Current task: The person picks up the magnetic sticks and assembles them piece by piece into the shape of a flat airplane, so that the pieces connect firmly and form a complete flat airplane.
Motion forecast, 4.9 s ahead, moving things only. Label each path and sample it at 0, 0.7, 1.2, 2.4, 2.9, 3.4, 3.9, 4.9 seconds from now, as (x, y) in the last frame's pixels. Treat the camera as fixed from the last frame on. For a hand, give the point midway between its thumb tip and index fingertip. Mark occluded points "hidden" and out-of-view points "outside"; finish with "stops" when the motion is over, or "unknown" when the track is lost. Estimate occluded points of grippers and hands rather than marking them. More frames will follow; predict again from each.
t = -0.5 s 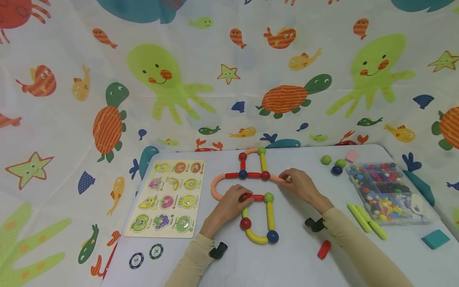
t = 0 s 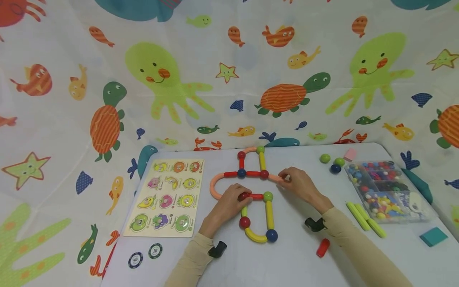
long lime-green magnetic stick: (357, 216) (357, 216) (357, 216) (355, 215) (354, 214) (345, 205) (310, 191) (282, 193)
right hand: (275, 181) (324, 194) (362, 212) (351, 218) (351, 218) (342, 206) (308, 193) (281, 194)

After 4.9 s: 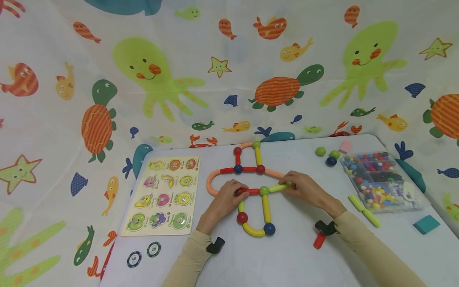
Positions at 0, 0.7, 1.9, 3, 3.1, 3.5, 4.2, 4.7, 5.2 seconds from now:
dark blue magnetic ball: (331, 161) (331, 161) (332, 161) (305, 173) (301, 174) (294, 177) stops
left hand: (246, 193) (245, 193) (245, 193) (245, 193) (245, 193) (245, 193) (271, 186) stops
right hand: (278, 189) (280, 183) (325, 157) (299, 173) (296, 174) (290, 177) stops

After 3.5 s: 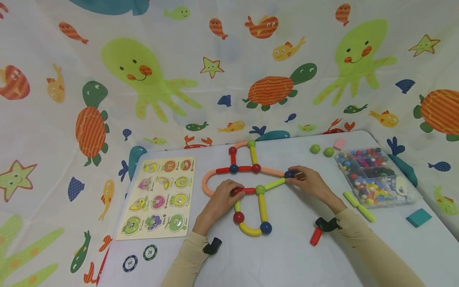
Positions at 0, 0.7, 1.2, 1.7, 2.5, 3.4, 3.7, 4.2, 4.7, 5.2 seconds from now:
short lime-green magnetic stick: (351, 199) (351, 199) (351, 199) (351, 199) hidden (349, 199) (343, 197) (314, 179) (312, 173) (301, 171)
left hand: (241, 193) (266, 185) (268, 186) (267, 187) (262, 189) stops
right hand: (285, 176) (285, 176) (285, 176) (286, 176) (328, 184) (345, 201) (338, 197) (310, 179) (305, 174) (295, 171)

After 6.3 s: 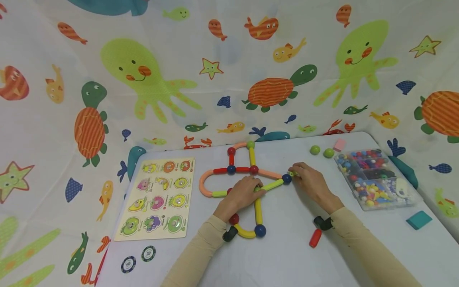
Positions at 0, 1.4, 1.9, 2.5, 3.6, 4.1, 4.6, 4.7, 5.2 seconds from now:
short lime-green magnetic stick: hidden hidden (321, 190) (314, 188) (298, 184) stops
right hand: (289, 175) (307, 174) (319, 191) (310, 190) (297, 186) (313, 162) (314, 147) (314, 147) (309, 150)

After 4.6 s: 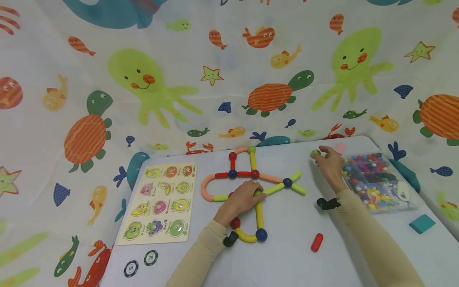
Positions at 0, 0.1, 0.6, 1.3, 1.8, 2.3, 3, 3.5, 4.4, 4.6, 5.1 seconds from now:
green magnetic ball: (315, 154) (315, 154) (312, 155) (309, 165) (306, 170) stops
green magnetic ball: (324, 157) (324, 157) (324, 157) (324, 157) (324, 157) (324, 157) (324, 157) (320, 157) (321, 160) (321, 163) (318, 179)
right hand: (314, 150) (314, 150) (309, 154) (306, 163) (302, 168) (301, 170) (310, 158) (317, 152) (318, 159) (318, 161) (314, 177)

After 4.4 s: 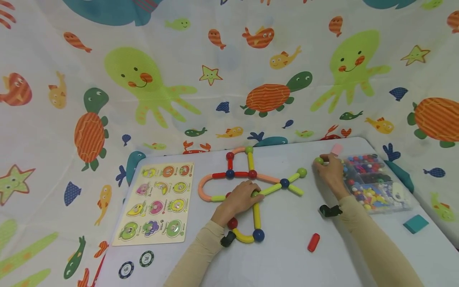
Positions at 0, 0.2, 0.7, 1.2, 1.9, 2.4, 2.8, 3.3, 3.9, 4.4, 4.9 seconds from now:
green magnetic ball: (319, 161) (319, 164) (316, 179) (311, 193) (308, 195) stops
short red magnetic stick: (313, 242) (313, 242) (313, 242) (313, 242) (313, 242) (313, 242) (313, 242) (313, 242) (307, 236) (303, 231) (312, 189)
right hand: (315, 159) (315, 161) (312, 177) (308, 191) (304, 194) (306, 195) (313, 204) (313, 228) (306, 240) (298, 233) (307, 193)

